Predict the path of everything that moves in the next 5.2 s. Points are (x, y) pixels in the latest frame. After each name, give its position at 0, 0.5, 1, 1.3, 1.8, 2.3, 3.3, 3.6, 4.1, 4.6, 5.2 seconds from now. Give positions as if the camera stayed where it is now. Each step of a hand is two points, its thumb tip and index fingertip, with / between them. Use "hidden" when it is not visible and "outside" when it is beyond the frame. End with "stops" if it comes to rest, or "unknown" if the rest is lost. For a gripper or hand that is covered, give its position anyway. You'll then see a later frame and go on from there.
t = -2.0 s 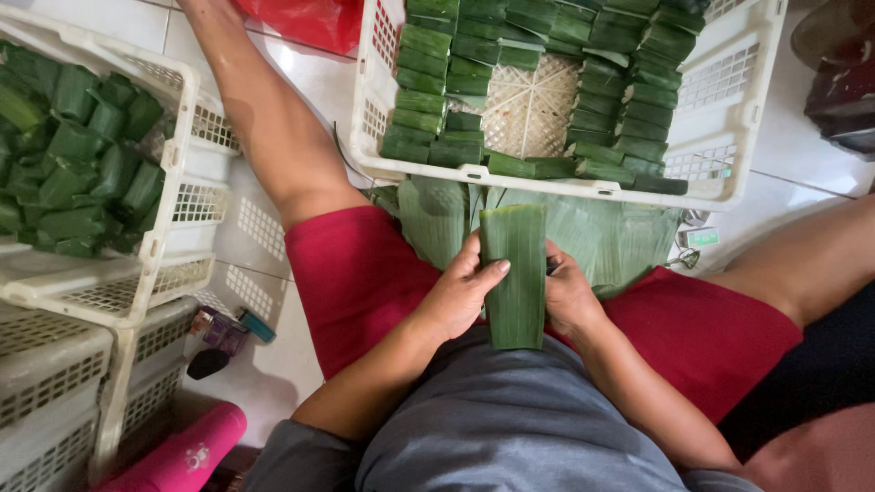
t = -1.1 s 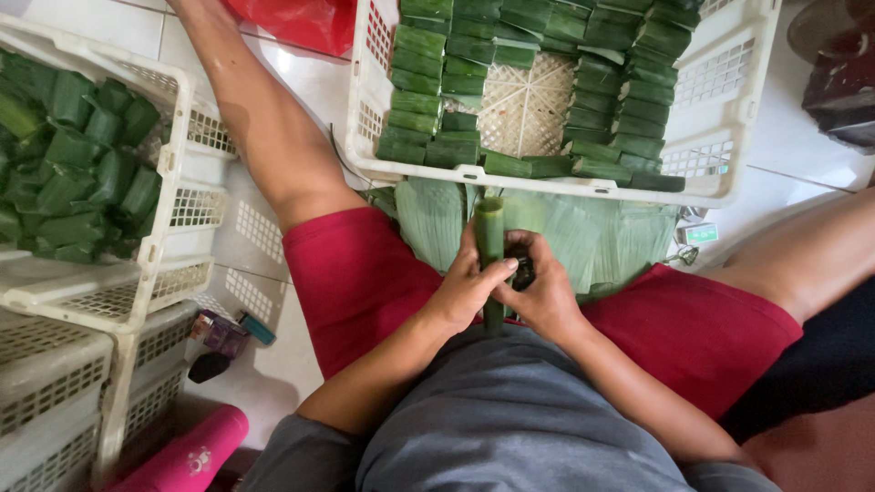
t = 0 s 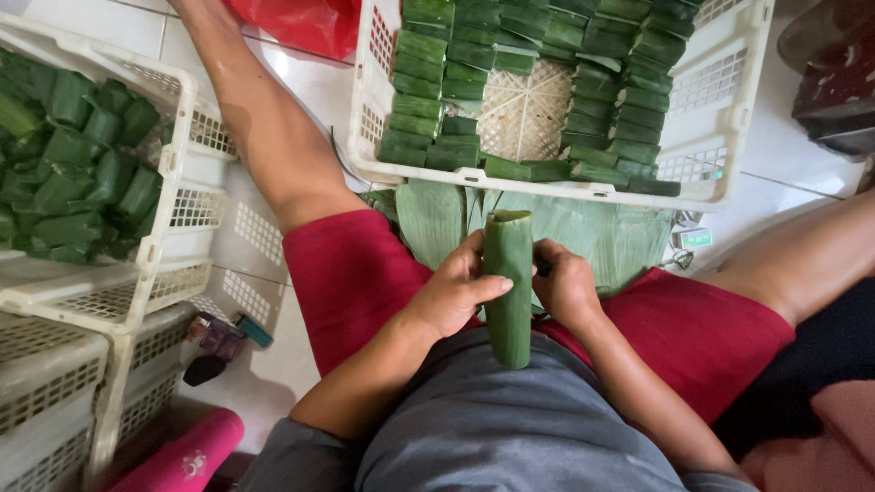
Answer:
rolled banana leaf parcel: (509, 287) (512, 296) (501, 306) (502, 310) (503, 308) (504, 307) (464, 324) (464, 328) (478, 302) (489, 260) (504, 300)
small teal stapler: (541, 264) (552, 259) (544, 268) (540, 272) (546, 271) (548, 260) (520, 297) (512, 295) (545, 264) (549, 295) (551, 286)
left hand: (504, 284)/(512, 246) (522, 287)/(511, 247) (495, 261)/(498, 254) (496, 260)/(496, 250) (495, 254)/(496, 251) (506, 245)/(510, 266) (499, 280)/(494, 279) (498, 285)/(494, 285) (484, 264)/(505, 261) (500, 274)/(478, 230) (498, 270)/(498, 255)
right hand: (530, 266)/(533, 254) (526, 259)/(527, 250) (522, 250)/(521, 249) (513, 270)/(518, 257) (517, 265)/(515, 257) (521, 254)/(522, 255) (499, 316)/(507, 272) (498, 309)/(510, 285) (520, 267)/(522, 241) (526, 294)/(521, 271) (523, 275)/(526, 262)

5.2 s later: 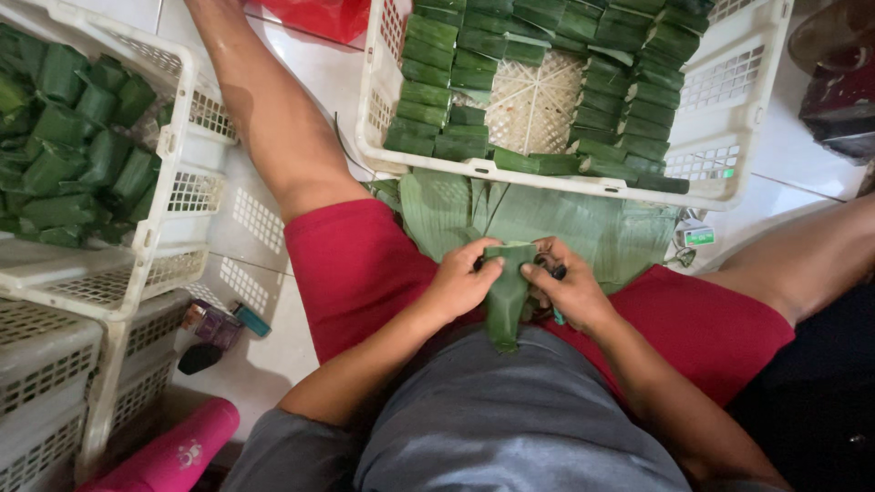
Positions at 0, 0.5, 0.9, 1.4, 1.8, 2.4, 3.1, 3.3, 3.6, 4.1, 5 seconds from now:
rolled banana leaf parcel: (506, 294) (499, 309) (501, 308) (501, 312) (502, 308) (481, 296) (477, 310) (477, 315) (474, 309) (443, 270) hidden
small teal stapler: (554, 282) (539, 290) (540, 290) (541, 293) (543, 283) (527, 309) (511, 299) (509, 303) (511, 300) (551, 258) (518, 243)
left hand: (500, 264)/(501, 248) (490, 278)/(496, 273) (487, 276)/(492, 272) (495, 276)/(495, 271) (505, 273)/(497, 274) (485, 260)/(492, 266) (492, 275)/(493, 274) (493, 284)/(493, 282) (494, 280)/(493, 282) (448, 248)/(458, 236) (374, 240)/(383, 228)
right hand: (526, 270)/(529, 257) (515, 289)/(516, 271) (514, 289)/(515, 277) (516, 292)/(515, 283) (516, 277)/(514, 273) (532, 278)/(510, 268) (491, 315)/(504, 279) (496, 317)/(509, 289) (495, 312)/(504, 287) (552, 257)/(544, 258) (445, 260)/(430, 232)

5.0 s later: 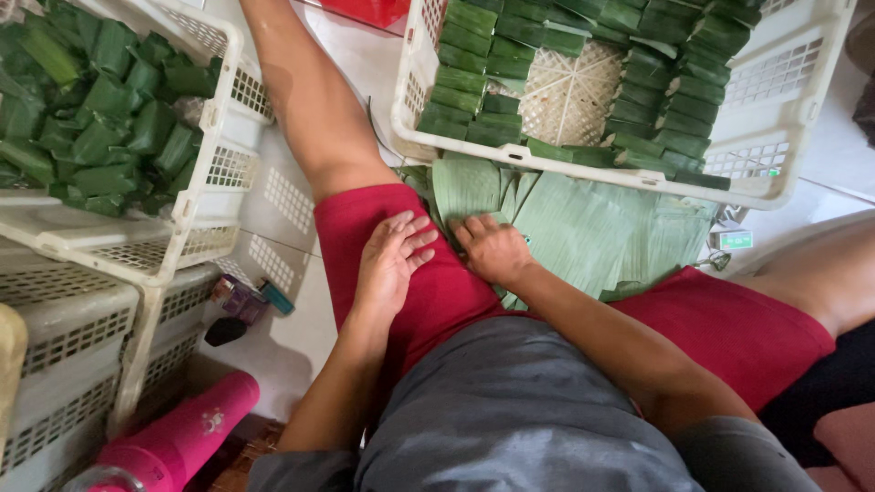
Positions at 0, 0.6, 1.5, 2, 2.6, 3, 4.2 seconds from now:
small teal stapler: (543, 237) (521, 226) (541, 249) (567, 244) (549, 257) hidden hidden
banana leaf wrapper sheet: (466, 197) (466, 207) (486, 240) (466, 242) (482, 256) (511, 256) (521, 243)
narrow banana leaf piece: hidden hidden (515, 210) (537, 241) (521, 236) (529, 244) hidden
left hand: (399, 227)/(408, 215) (421, 230)/(431, 221) (462, 232)/(469, 213) (454, 234)/(459, 213) (480, 247)/(485, 223) (500, 240)/(509, 228) (524, 251)/(531, 254)
right hand: (468, 251)/(455, 223) (496, 227)/(502, 233) (509, 255)/(532, 240) (556, 238)/(566, 234) (519, 258)/(534, 231) (529, 247)/(533, 263) (520, 63)/(527, 36)

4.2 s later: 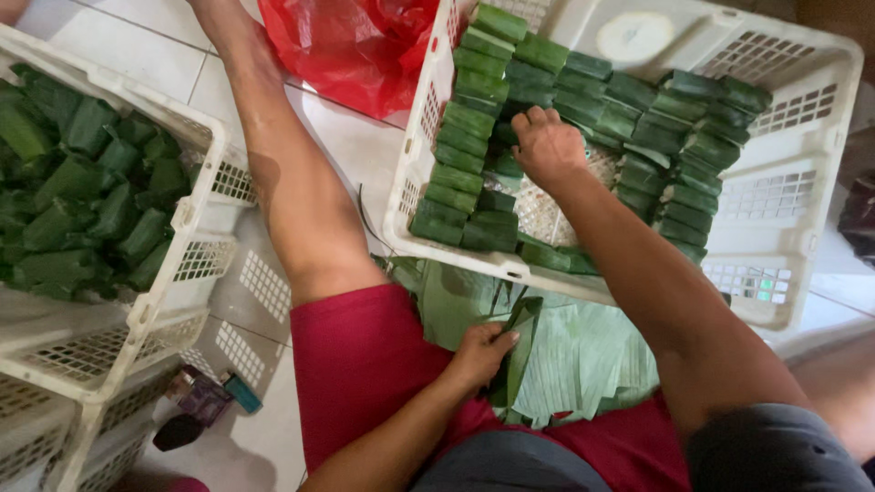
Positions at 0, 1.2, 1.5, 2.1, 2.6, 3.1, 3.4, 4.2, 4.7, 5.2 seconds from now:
small teal stapler: hidden hidden (560, 347) hidden hidden (593, 329) (565, 338) (564, 341) (531, 353) (555, 361)
banana leaf wrapper sheet: (517, 350) (546, 365) (546, 365) (546, 365) (546, 365) (536, 378) (530, 370) (514, 363) (519, 386) (521, 451)
short dark green leaf roll: (528, 123) (516, 318) (522, 334) (524, 342) (532, 359) (561, 324) (528, 332) hidden hidden hidden
left hand: (514, 336)/(522, 338) (506, 322)/(516, 316) (516, 333)/(524, 327) (511, 327)/(519, 320) (538, 361)/(516, 352) (489, 323)/(475, 324) (490, 309)/(499, 313) (509, 330)/(513, 315) (516, 348)/(511, 303) (519, 370)/(516, 345)
right hand: (513, 151)/(519, 126) (530, 376)/(526, 353) (533, 344)/(550, 332) (524, 359)/(530, 335) (533, 374)/(534, 346) (567, 328)/(575, 313) (539, 334)/(538, 315) (543, 332)/(539, 319) (508, 356)/(526, 321) (530, 363)/(536, 326)

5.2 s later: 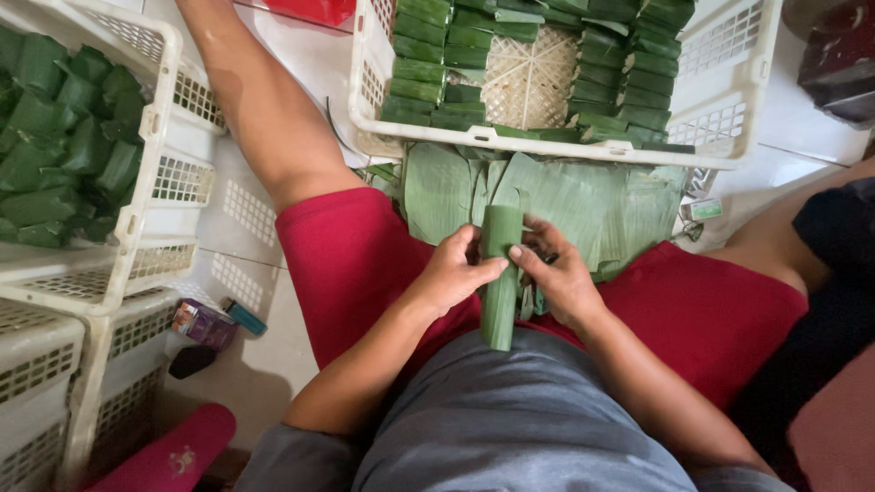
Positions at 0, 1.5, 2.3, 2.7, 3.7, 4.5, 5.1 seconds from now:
small teal stapler: (539, 250) (553, 285) (528, 309) (512, 297) (558, 261) (564, 288) (543, 284)
banana leaf wrapper sheet: (499, 277) (512, 324) (482, 312) (457, 340) (495, 298) (520, 319) (500, 331)
left hand: (505, 263)/(500, 242) (521, 282)/(510, 267) (485, 253)/(499, 269) (494, 284)/(481, 279) (483, 251)/(503, 245) (518, 305)/(517, 274) (486, 297)/(497, 285)
right hand: (515, 253)/(518, 222) (527, 279)/(524, 270) (525, 282)/(508, 274) (491, 315)/(496, 271) (532, 262)/(536, 232) (537, 289)/(538, 274) (517, 281)/(515, 273)

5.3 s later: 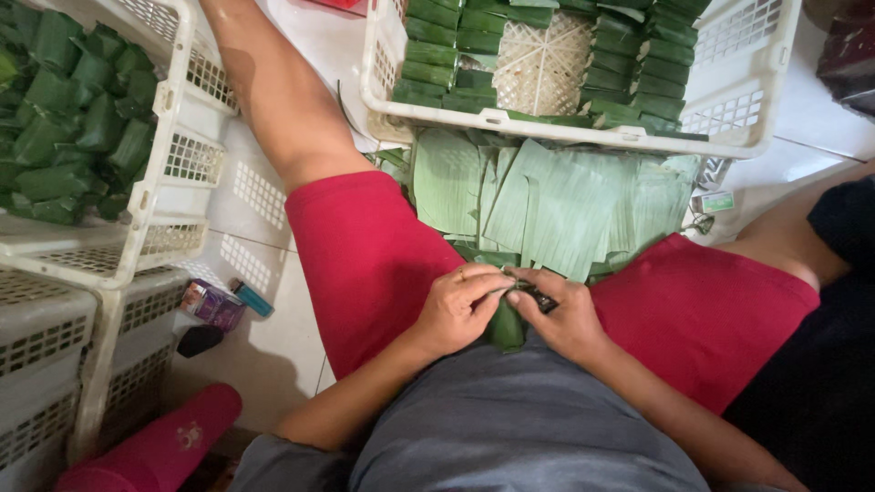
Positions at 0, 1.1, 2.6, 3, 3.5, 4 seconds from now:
small teal stapler: (539, 297) (551, 291) (505, 298) (510, 292) (485, 247) (464, 209)
banana leaf wrapper sheet: (506, 320) (510, 314) (476, 313) (466, 302) hidden hidden
left hand: (499, 290)/(508, 277) (510, 287)/(502, 280) (494, 282)/(491, 280) (484, 266)/(486, 267) (117, 216)/(149, 174) (385, 229)/(393, 210)
right hand: (518, 294)/(517, 271) (526, 286)/(528, 276) (494, 315)/(508, 287) (497, 302)/(496, 269) (457, 234)/(452, 215) (456, 206)/(457, 197)

